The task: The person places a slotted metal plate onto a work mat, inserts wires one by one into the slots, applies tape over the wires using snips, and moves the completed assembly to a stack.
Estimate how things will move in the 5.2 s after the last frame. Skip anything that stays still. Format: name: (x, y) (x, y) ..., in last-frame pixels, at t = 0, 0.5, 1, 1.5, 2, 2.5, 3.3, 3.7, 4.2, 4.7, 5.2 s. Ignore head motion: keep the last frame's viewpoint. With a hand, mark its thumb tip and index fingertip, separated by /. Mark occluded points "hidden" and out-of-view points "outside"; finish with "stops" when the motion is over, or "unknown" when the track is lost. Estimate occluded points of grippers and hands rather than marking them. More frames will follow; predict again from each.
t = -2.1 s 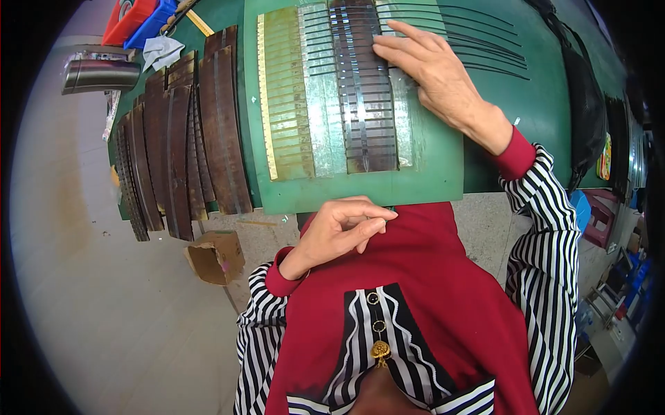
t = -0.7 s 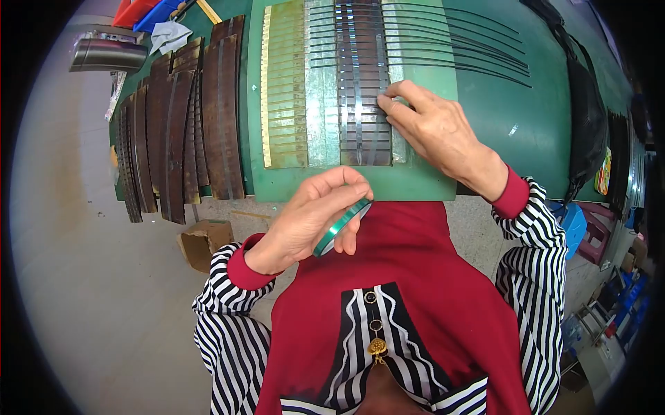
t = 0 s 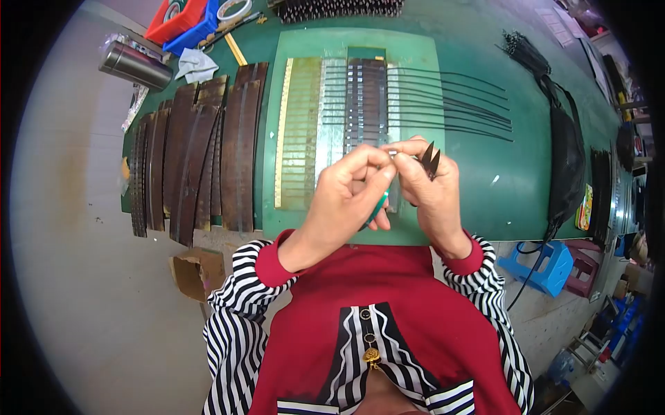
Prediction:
green tape roll: (377, 207) (490, 157) (521, 182) (536, 196) (536, 210) (505, 165) (495, 167) (494, 167) (495, 161) (488, 153) (523, 87)
metal thread snips: (427, 162) (525, 187) (523, 179) (520, 182) (522, 189) hidden hidden hidden hidden (502, 129) hidden
bunch of black wires: (442, 102) (442, 102) (463, 113) (463, 118) (470, 120) (468, 108) (475, 102) (472, 95) (476, 96) (473, 111) (466, 125)
left hand: (390, 170)/(390, 173) (456, 154)/(461, 118) (473, 102)/(476, 86) (469, 125)/(477, 115) (477, 125)/(482, 122) (490, 120)/(489, 119) (510, 101)/(500, 119) (506, 97)/(500, 109) (504, 96)/(498, 98) (501, 114)/(496, 109) (491, 132)/(484, 131)
right hand: (396, 161)/(391, 152) (520, 161)/(513, 160) (524, 173)/(525, 177) (520, 172)/(520, 175) (521, 175)/(517, 179) (505, 125)/(496, 128) (491, 125)/(488, 132) (490, 128)/(488, 132) (488, 128)/(486, 129) (486, 125)/(485, 124) (529, 77)/(527, 81)

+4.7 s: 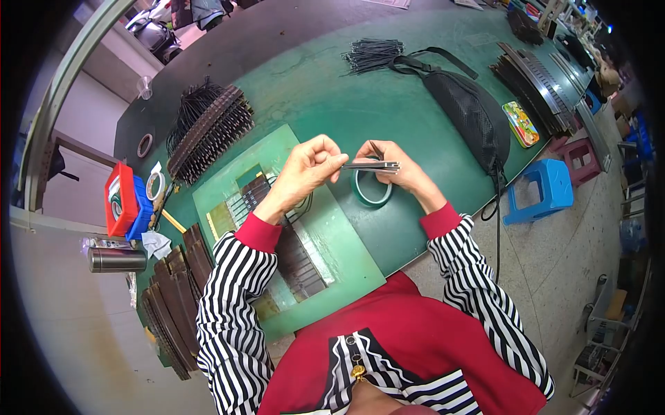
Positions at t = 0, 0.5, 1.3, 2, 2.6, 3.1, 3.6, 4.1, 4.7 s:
green tape roll: (371, 185) (363, 102) (367, 209) (338, 91) (323, 103) stops
metal thread snips: (376, 150) hidden hidden hidden hidden (396, 149) hidden hidden hidden
bunch of black wires: (330, 168) (334, 183) (266, 156) (329, 172) (348, 174) (346, 177) (342, 169) (340, 170) (335, 174)
left hand: (344, 155)/(341, 154) (348, 176)/(344, 179) (265, 135)/(276, 131) (346, 174)/(355, 171) (357, 173)/(368, 169) (360, 160)/(365, 156) (354, 144)/(357, 141) (353, 141)/(357, 136) (341, 130)/(346, 123)
right hand: (359, 161)/(361, 159) (367, 84)/(372, 87) (364, 196)/(374, 192) (337, 89)/(336, 84) (350, 135)/(358, 126) (395, 155)/(400, 144) (375, 157)/(375, 150) (372, 153)/(371, 146) (369, 149)/(367, 142)

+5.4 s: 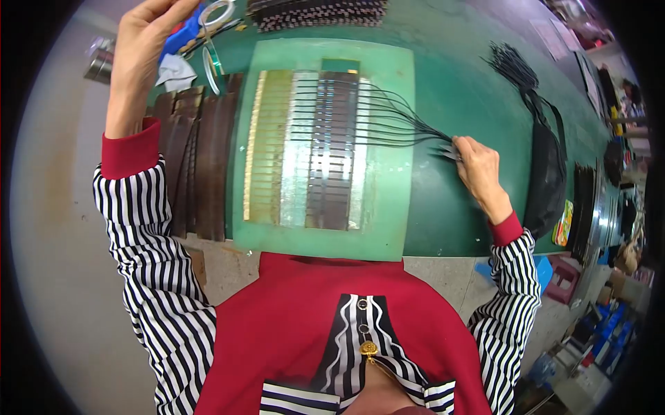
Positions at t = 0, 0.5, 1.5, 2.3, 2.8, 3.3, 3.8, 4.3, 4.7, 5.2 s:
green tape roll: (213, 71) (180, 89) (180, 89) (180, 89) (180, 89) hidden hidden hidden hidden hidden
metal thread snips: (451, 154) (479, 111) (480, 121) stops
left hand: (157, 8)/outside (137, 72)/(147, 62) unknown
right hand: (460, 153)/(457, 141) (474, 115)/(480, 104) unknown

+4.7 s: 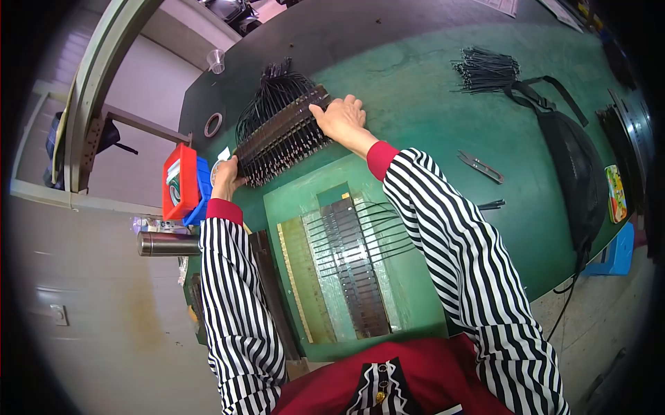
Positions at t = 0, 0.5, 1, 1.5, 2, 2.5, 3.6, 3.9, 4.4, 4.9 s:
right hand: (313, 106)/(336, 108) (357, 126)/(361, 116) (342, 136)/(347, 118) (345, 140)/(347, 118) (344, 139)/(345, 117) (342, 135)/(339, 115) (343, 139)/(341, 110) (341, 140)/(341, 107) unknown

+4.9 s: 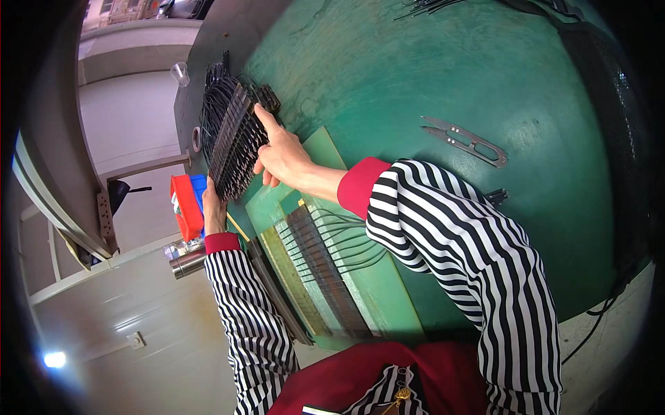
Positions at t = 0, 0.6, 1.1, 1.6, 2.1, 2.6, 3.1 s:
left hand: (208, 175)/(219, 170) (207, 175)/(218, 171) (211, 170)/(222, 169) (213, 168)/(224, 171) (211, 172)/(223, 175) (209, 210)/(213, 203) (252, 358)/(253, 345)
right hand: (267, 152)/(261, 107) (267, 155)/(261, 109) (262, 152)/(264, 107) (267, 90)/(281, 66) (256, 81)/(280, 77) (269, 67)/(284, 73) (282, 52)/(288, 62)

